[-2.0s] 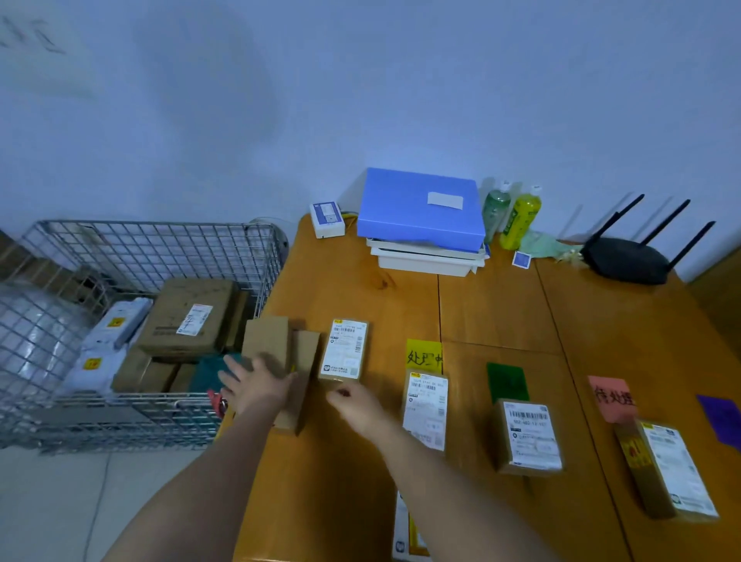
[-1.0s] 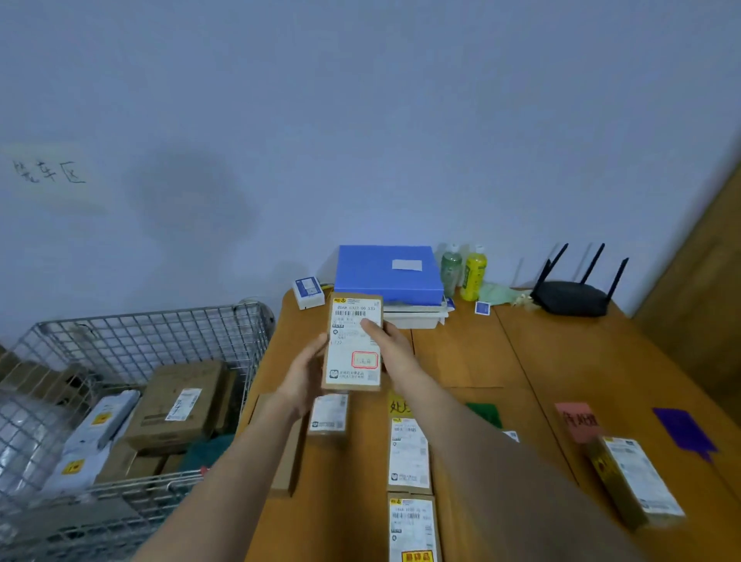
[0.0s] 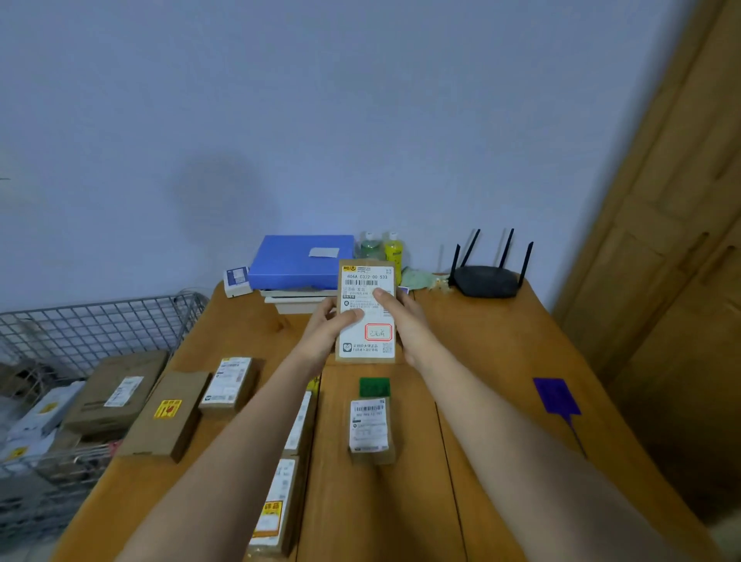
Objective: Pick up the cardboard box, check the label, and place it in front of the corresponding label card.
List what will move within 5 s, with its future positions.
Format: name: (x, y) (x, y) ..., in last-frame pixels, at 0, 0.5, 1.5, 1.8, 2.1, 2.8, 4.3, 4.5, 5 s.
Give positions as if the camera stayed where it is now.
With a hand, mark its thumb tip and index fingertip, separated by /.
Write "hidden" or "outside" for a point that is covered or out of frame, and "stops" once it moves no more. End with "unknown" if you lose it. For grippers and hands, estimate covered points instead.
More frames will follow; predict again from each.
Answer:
long cardboard box with red-stamped white label: (367, 311) (370, 407) (373, 504) (375, 491) stops
small cardboard box with white label: (229, 384) (229, 384) (229, 384) (229, 384) (229, 384) (243, 349) (339, 217) (357, 289) (381, 393)
left hand: (364, 315)/(357, 303) (369, 409)/(364, 398) (365, 490)/(361, 493) (284, 425)/(282, 425) (218, 392)/(211, 398) (221, 360)/(214, 351) (333, 242)/(303, 213) (358, 309)/(333, 291) (383, 414)/(359, 399)
right hand: (372, 295)/(371, 288) (375, 388)/(374, 387) (394, 482)/(392, 488) (366, 404)/(364, 410) (265, 386)/(264, 392) (235, 358)/(244, 345) (345, 248)/(364, 217) (366, 310)/(378, 290) (384, 411)/(401, 393)

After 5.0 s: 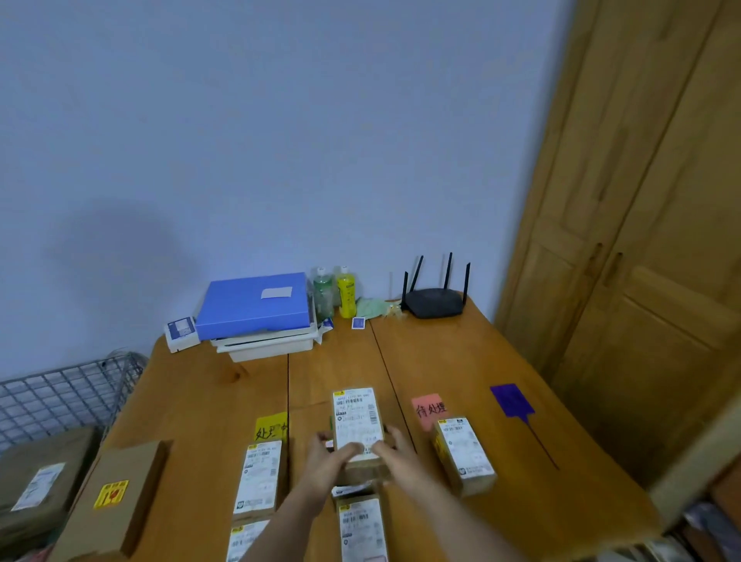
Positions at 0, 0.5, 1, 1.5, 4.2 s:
small cardboard box with white label: (358, 429) (412, 467) (480, 515) (503, 533) hidden
flat cardboard box with yellow fragile sticker: (111, 501) (111, 501) (111, 501) (111, 501) (143, 451)
left hand: (365, 449)/(338, 438) (420, 492)/(392, 476) (506, 550)/(462, 526) (528, 556)/(497, 543) (98, 473)/(139, 480)
right hand: (366, 445)/(378, 425) (419, 484)/(432, 467) (505, 542)/(497, 518) (531, 554)/(527, 538) (160, 434)/(162, 442)

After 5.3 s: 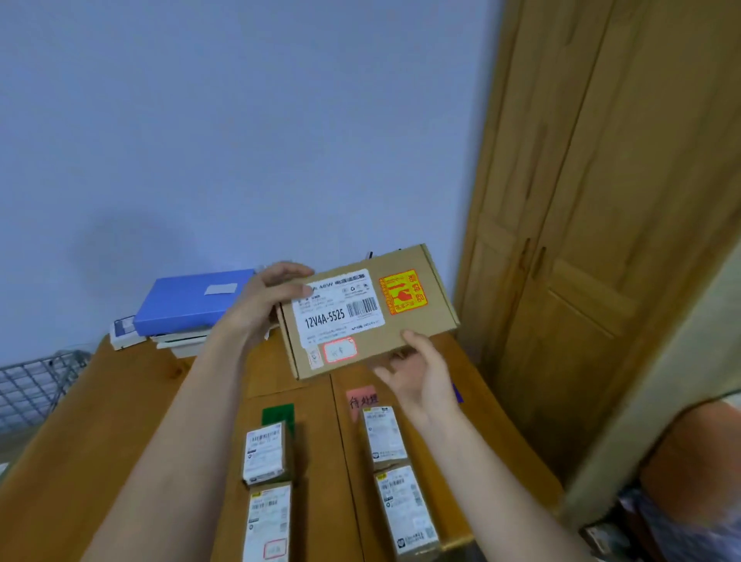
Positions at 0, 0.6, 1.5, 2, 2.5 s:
flat cardboard box with yellow fragile sticker: (367, 311) (340, 295) (488, 393) (497, 418) (491, 425)
left hand: (311, 297)/(315, 277) (298, 298)/(308, 275) (475, 414)/(459, 414) (486, 444)/(467, 443) (478, 449)/(462, 440)
right hand: (393, 333)/(390, 320) (402, 301)/(400, 290) (479, 371)/(481, 383) (491, 412)/(486, 416) (490, 422)/(487, 427)

